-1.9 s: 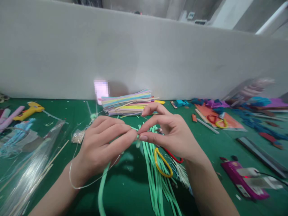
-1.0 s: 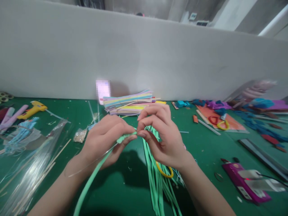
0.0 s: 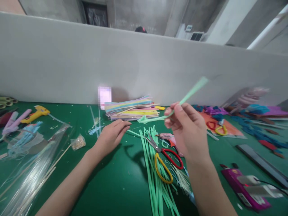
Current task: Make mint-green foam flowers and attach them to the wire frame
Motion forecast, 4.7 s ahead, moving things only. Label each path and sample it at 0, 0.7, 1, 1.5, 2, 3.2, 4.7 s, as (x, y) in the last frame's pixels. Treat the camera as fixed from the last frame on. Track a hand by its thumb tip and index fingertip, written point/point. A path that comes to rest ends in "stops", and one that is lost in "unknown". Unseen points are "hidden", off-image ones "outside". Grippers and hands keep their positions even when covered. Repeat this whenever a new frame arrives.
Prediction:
thin wire frame with mint-green woven petal: (144, 120) (131, 108) (134, 108) (140, 122) (147, 134) (151, 144) (136, 131)
mint-green pipe cleaner: (182, 101) (134, 133) (127, 135) (140, 138) (143, 133) (157, 112) (165, 112)
left hand: (128, 128)/(132, 125) (118, 118)/(120, 122) (121, 120)/(123, 120) (125, 129)/(134, 122) (131, 138)/(138, 137) (145, 147)/(142, 154) (131, 129)/(132, 129)
right hand: (174, 105)/(171, 108) (136, 144)/(133, 150) (130, 141)/(128, 146) (149, 126)/(154, 136) (151, 114)/(147, 122) (175, 97)/(173, 107) (162, 109)/(152, 113)

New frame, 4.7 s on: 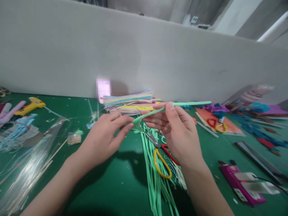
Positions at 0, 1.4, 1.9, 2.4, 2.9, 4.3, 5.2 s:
thin wire frame with mint-green woven petal: (137, 127) (128, 115) (126, 116) (132, 123) (131, 123) (142, 136) (139, 133)
mint-green pipe cleaner: (170, 106) (157, 167) (156, 140) (159, 146) (157, 150) (174, 150) (158, 120)
scissors with red and yellow handles: (160, 150) (160, 150) (160, 150) (161, 153) hidden (151, 133) (148, 132)
left hand: (131, 124)/(133, 124) (125, 119)/(128, 122) (124, 118)/(125, 118) (130, 124)/(127, 129) (128, 125)/(130, 127) (139, 133)/(136, 144) (136, 130)/(134, 140)
right hand: (168, 102)/(156, 107) (128, 141)/(121, 127) (152, 137)/(147, 123) (164, 163)/(165, 148) unknown

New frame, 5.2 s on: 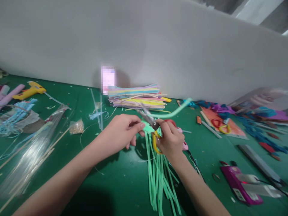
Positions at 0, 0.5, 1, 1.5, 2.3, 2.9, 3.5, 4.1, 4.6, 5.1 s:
thin wire frame with mint-green woven petal: (148, 127) (146, 122) (134, 98) (128, 95) (132, 99) (134, 100) (138, 103) (155, 133) (155, 128) (156, 124)
mint-green pipe cleaner: (172, 115) (160, 107) stops
scissors with red and yellow handles: (157, 127) (151, 138) (176, 119) (164, 124) (165, 123) (166, 124) (161, 130) (155, 146) stops
left hand: (145, 124)/(143, 134) (142, 121)/(140, 121) (138, 104)/(135, 114) (133, 101)/(133, 111) (138, 104)/(138, 114) (139, 106)/(137, 117) (140, 110)/(138, 121) (150, 136)/(148, 145) (151, 132)/(149, 136) (150, 126)/(148, 136)
right hand: (155, 129)/(156, 121) (147, 134)/(149, 130) (161, 122)/(172, 112) (155, 130)/(177, 111) (160, 130)/(178, 112) (163, 129)/(173, 115) (155, 127)/(160, 128) (170, 138)/(162, 138) (161, 137)/(161, 144) (163, 132)/(164, 139)

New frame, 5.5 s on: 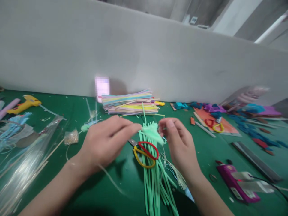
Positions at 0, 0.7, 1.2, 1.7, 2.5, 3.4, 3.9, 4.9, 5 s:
thin wire frame with mint-green woven petal: (152, 133) (158, 149) (155, 143) (159, 146) (157, 143) (152, 132) (127, 111) (125, 103) (126, 105)
mint-green pipe cleaner: (144, 113) (144, 113) (144, 113) (144, 113) (144, 113) (144, 113) (144, 113) (136, 124) (137, 123)
left hand: (130, 132)/(139, 129) (137, 148)/(148, 146) (134, 146)/(142, 141) (136, 140)/(139, 139) (136, 139)/(139, 135) (131, 134)/(135, 128) (119, 116)/(113, 119) (116, 112)/(116, 119) (117, 113)/(116, 118)
right hand: (165, 121)/(158, 123) (162, 136)/(160, 150) (162, 140)/(162, 157) (164, 129)/(167, 150) (163, 137)/(168, 159) (155, 141)/(150, 148) (156, 117)/(153, 121) (138, 125)/(137, 136) (137, 123)/(138, 135)

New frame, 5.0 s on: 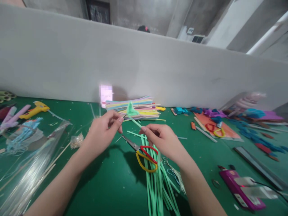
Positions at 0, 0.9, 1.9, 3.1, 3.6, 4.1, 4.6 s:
thin wire frame with mint-green woven petal: (131, 111) (135, 113) (130, 116) (131, 117) (142, 118) (149, 126) (146, 124)
mint-green pipe cleaner: (141, 127) (136, 129) (137, 126) (143, 126) (158, 136) (130, 164) (137, 156)
left hand: (123, 118)/(121, 123) (128, 120)/(126, 128) (127, 123)/(126, 123) (129, 121)/(125, 121) (136, 123)/(133, 123) (144, 135)/(140, 134) (140, 127)/(136, 128)
right hand: (140, 128)/(141, 139) (139, 131)/(134, 125) (138, 127)/(136, 127) (140, 125)/(137, 124) (156, 135)/(146, 129) (154, 131)/(152, 133) (153, 128)/(151, 130)

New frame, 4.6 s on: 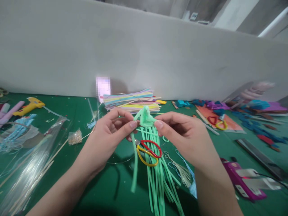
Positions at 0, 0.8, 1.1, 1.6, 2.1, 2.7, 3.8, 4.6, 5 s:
thin wire frame with mint-green woven petal: (146, 118) (136, 112) (137, 113) (139, 115) (142, 115) (145, 117) (133, 109) (143, 109) (140, 110)
mint-green pipe cleaner: (136, 155) (147, 146) (146, 149) (153, 130) (132, 124) (134, 110) (113, 102) (127, 98) (120, 96)
left hand: (139, 122)/(134, 123) (136, 118)/(129, 117) (136, 118)/(128, 119) (137, 119)/(130, 119) (140, 125)/(134, 122) (142, 130)/(135, 122) (126, 109)/(121, 111) (141, 122)/(138, 123) (136, 118)/(134, 123)
right hand: (154, 122)/(151, 124) (152, 125)/(143, 118) (146, 128)/(135, 129) (144, 128)/(140, 125) (141, 130)/(139, 128) (139, 128)/(140, 125) (139, 126)/(134, 127) (149, 117)/(146, 116) (144, 124)/(142, 123)

